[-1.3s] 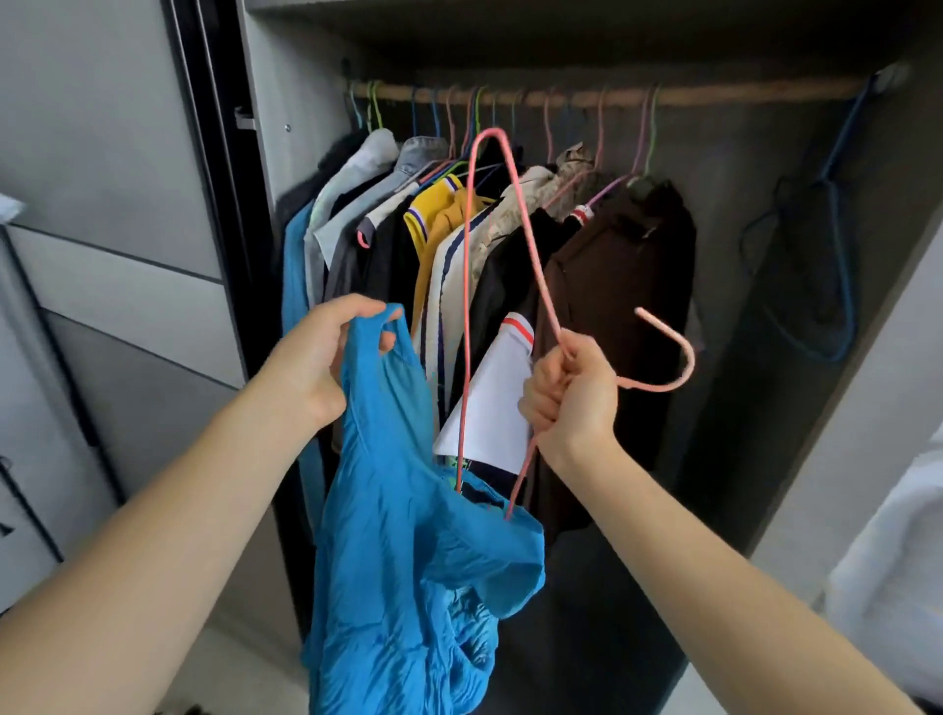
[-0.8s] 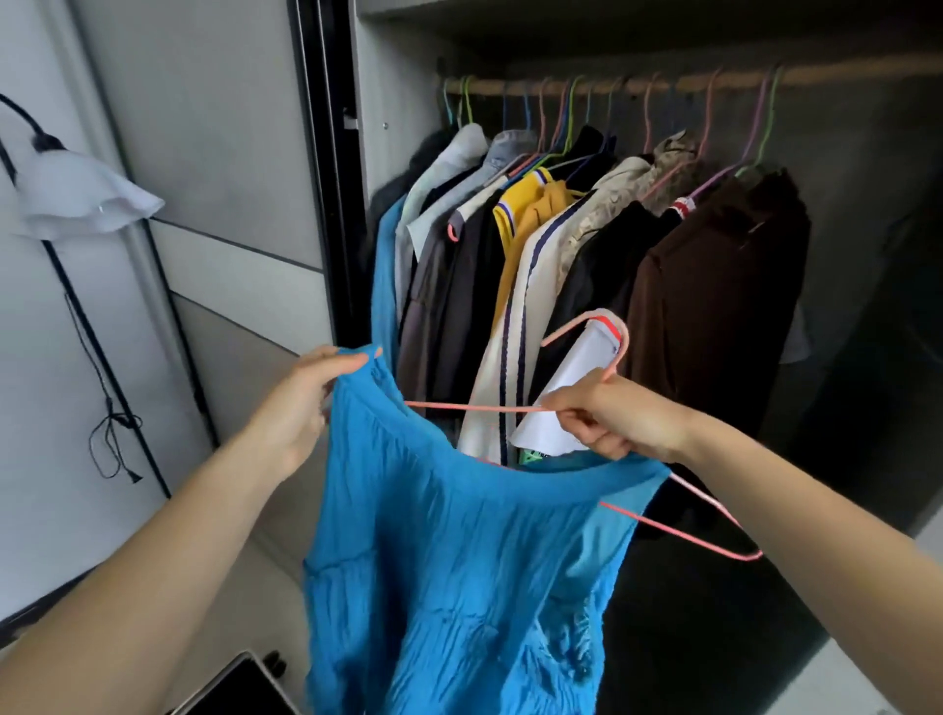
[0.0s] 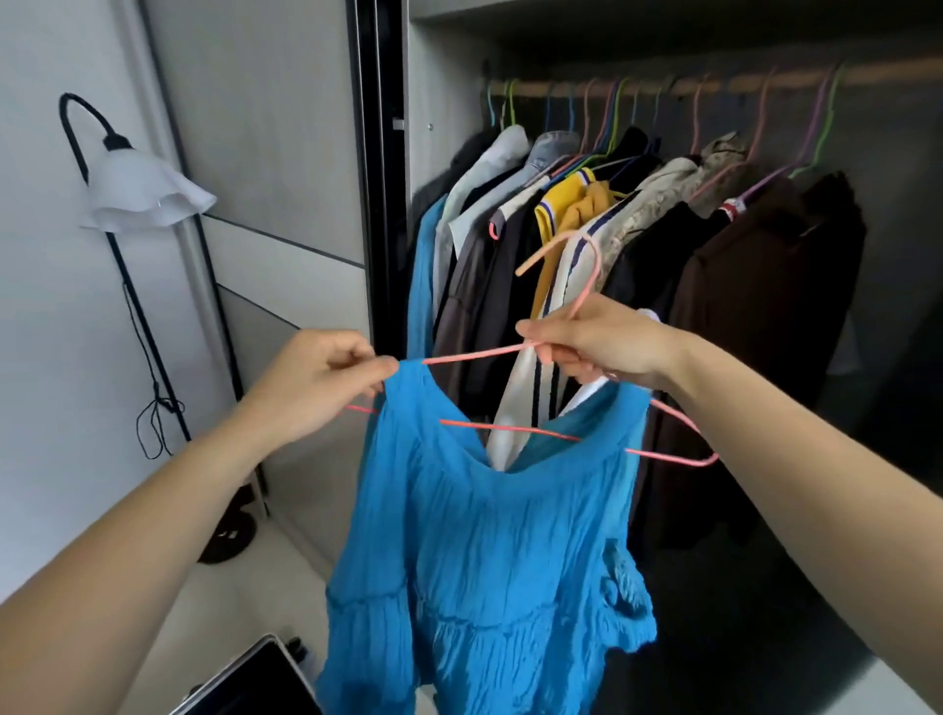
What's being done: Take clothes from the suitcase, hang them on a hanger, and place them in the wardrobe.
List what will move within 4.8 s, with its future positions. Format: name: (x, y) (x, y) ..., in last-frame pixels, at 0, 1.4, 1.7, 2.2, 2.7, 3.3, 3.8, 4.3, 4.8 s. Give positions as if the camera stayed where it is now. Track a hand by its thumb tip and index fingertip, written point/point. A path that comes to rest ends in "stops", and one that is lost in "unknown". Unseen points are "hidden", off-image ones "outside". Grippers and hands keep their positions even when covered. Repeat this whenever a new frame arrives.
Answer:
blue sleeveless dress: (486, 568) (851, 547) (874, 486) (805, 372) (795, 370) (762, 431) stops
pink hanger: (553, 354) (927, 163) outside (917, 118) (855, 170) (769, 240) stops
left hand: (395, 361)/(383, 380) (761, 314)/(763, 290) (762, 280)/(755, 244) (728, 239)/(739, 210) (719, 239)/(741, 217) (463, 396)/(463, 376) outside outside outside
right hand: (515, 336)/(550, 365) outside outside (902, 122)/(887, 137) (833, 180)/(833, 197) (526, 313)/(526, 310) (281, 639)/(295, 614) outside outside

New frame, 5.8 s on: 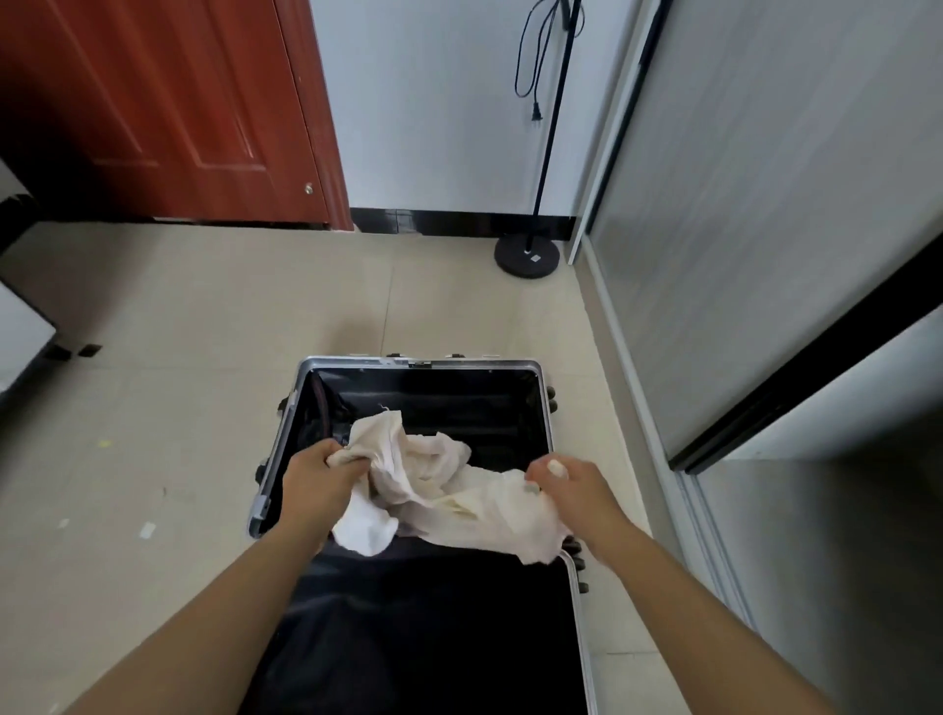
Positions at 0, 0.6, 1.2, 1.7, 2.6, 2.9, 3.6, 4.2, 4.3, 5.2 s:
left hand: (369, 458)/(350, 475) outside unknown
right hand: (534, 472)/(527, 487) (416, 212)/(423, 274) unknown

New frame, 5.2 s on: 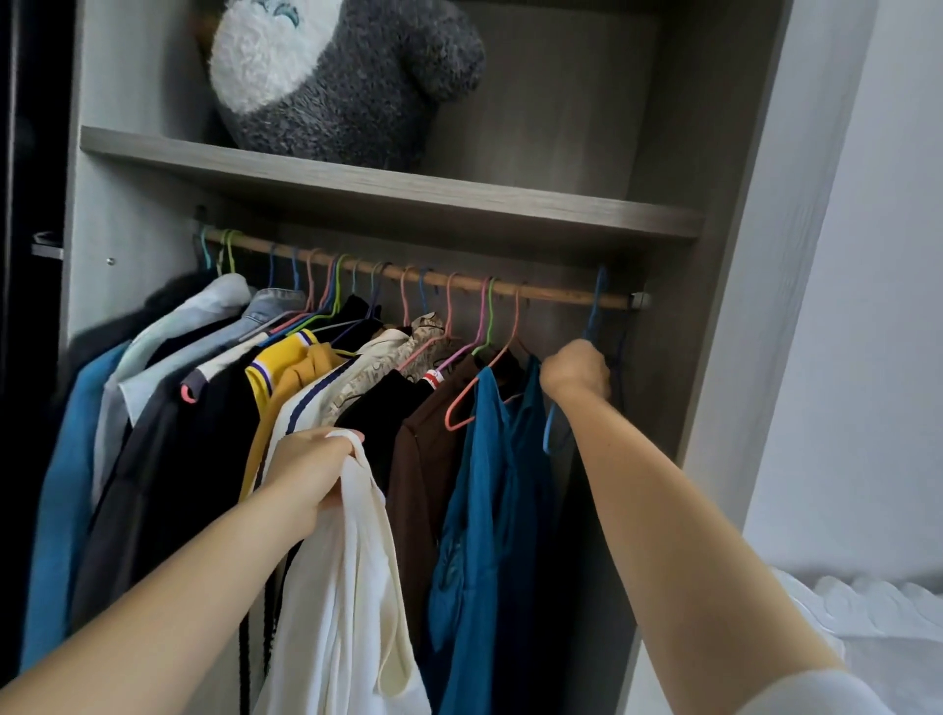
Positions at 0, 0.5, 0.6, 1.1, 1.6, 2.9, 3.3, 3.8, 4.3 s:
white T-shirt with black letter print: (346, 597) (242, 704) outside outside outside hidden hidden hidden hidden
blue hanger: (575, 369) (528, 509) (528, 533) (335, 611) outside outside hidden hidden hidden
left hand: (348, 450)/(360, 433) (276, 506)/(287, 495) (251, 557)/(278, 536) (38, 677)/(22, 714) outside unknown
right hand: (559, 361)/(559, 368) (519, 446)/(514, 486) (534, 460)/(511, 496) (394, 485)/(380, 581) outside outside unknown

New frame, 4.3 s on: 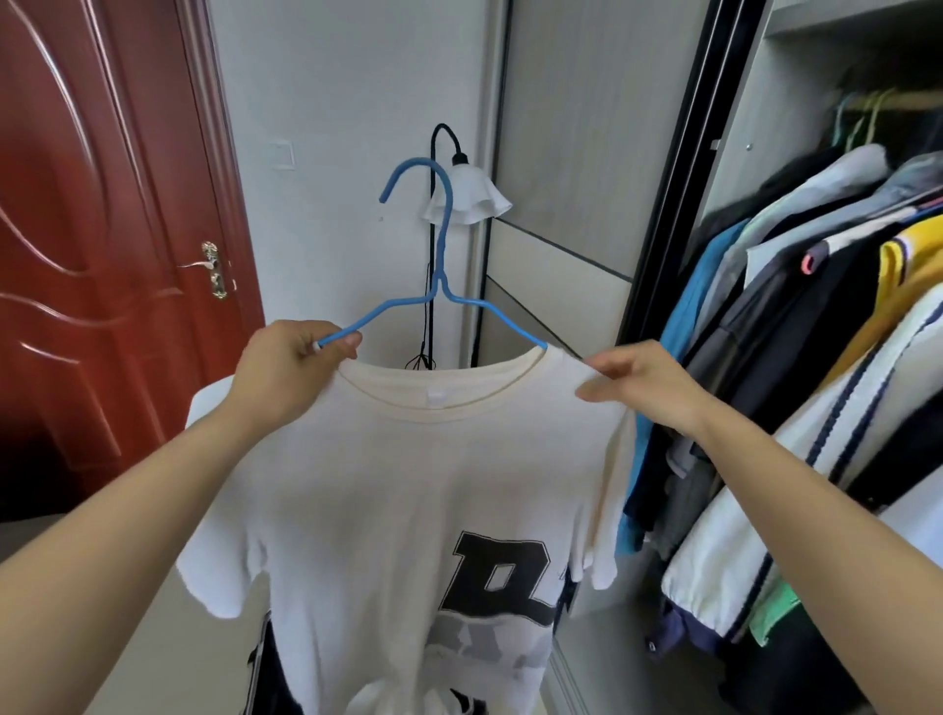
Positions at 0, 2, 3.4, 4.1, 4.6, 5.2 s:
white T-shirt with black letter print: (420, 516) outside outside outside stops
blue hanger: (438, 298) hidden outside hidden hidden hidden
plain white top: outside outside outside outside outside (398, 709)
left hand: (355, 332)/(351, 358) outside outside (492, 530)/(494, 502) (371, 700)/(374, 685) outside
right hand: (581, 396)/(574, 384) outside outside (571, 506)/(584, 484) (430, 704)/(436, 683) outside/(427, 714)

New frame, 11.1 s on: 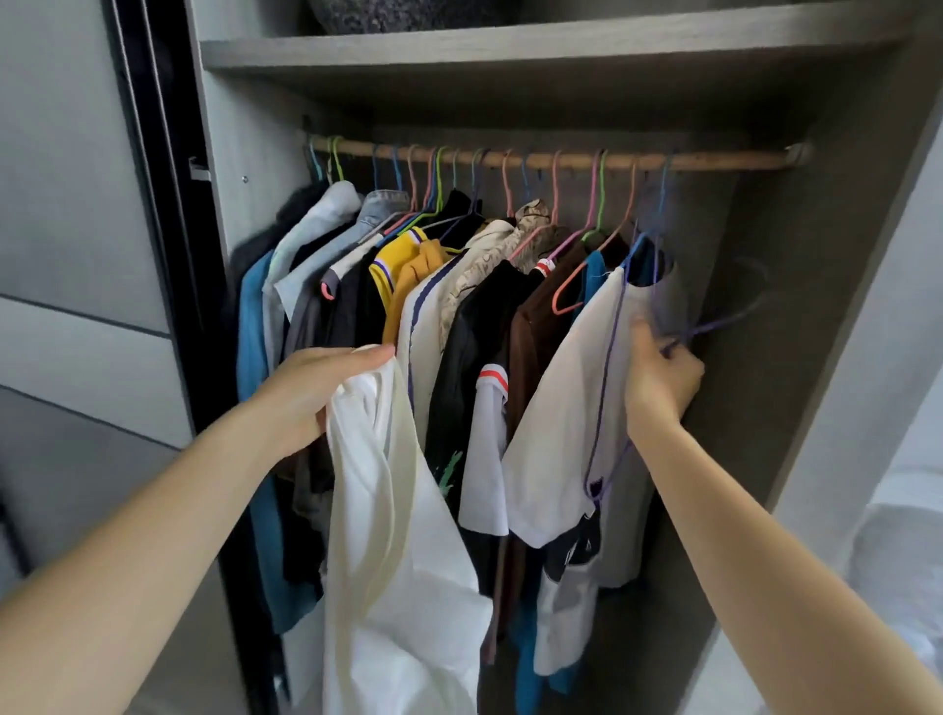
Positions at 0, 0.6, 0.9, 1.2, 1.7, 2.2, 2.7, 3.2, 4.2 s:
plain white top: (395, 553) outside outside outside outside outside outside outside (828, 500)
purple hanger: (641, 361) (409, 387) (179, 610) (160, 632) (93, 619) (44, 595) outside (22, 511) hidden
left hand: (398, 353)/(398, 357) (258, 475)/(268, 482) (96, 519)/(100, 533) outside outside outside outside outside (601, 426)/(636, 364)
right hand: (639, 319)/(640, 346) (471, 319)/(434, 357) (272, 493)/(227, 567) (206, 541)/(230, 610) (136, 566)/(191, 563) (86, 539)/(106, 558) (225, 529)/(267, 508) (145, 506)/(156, 512) unknown

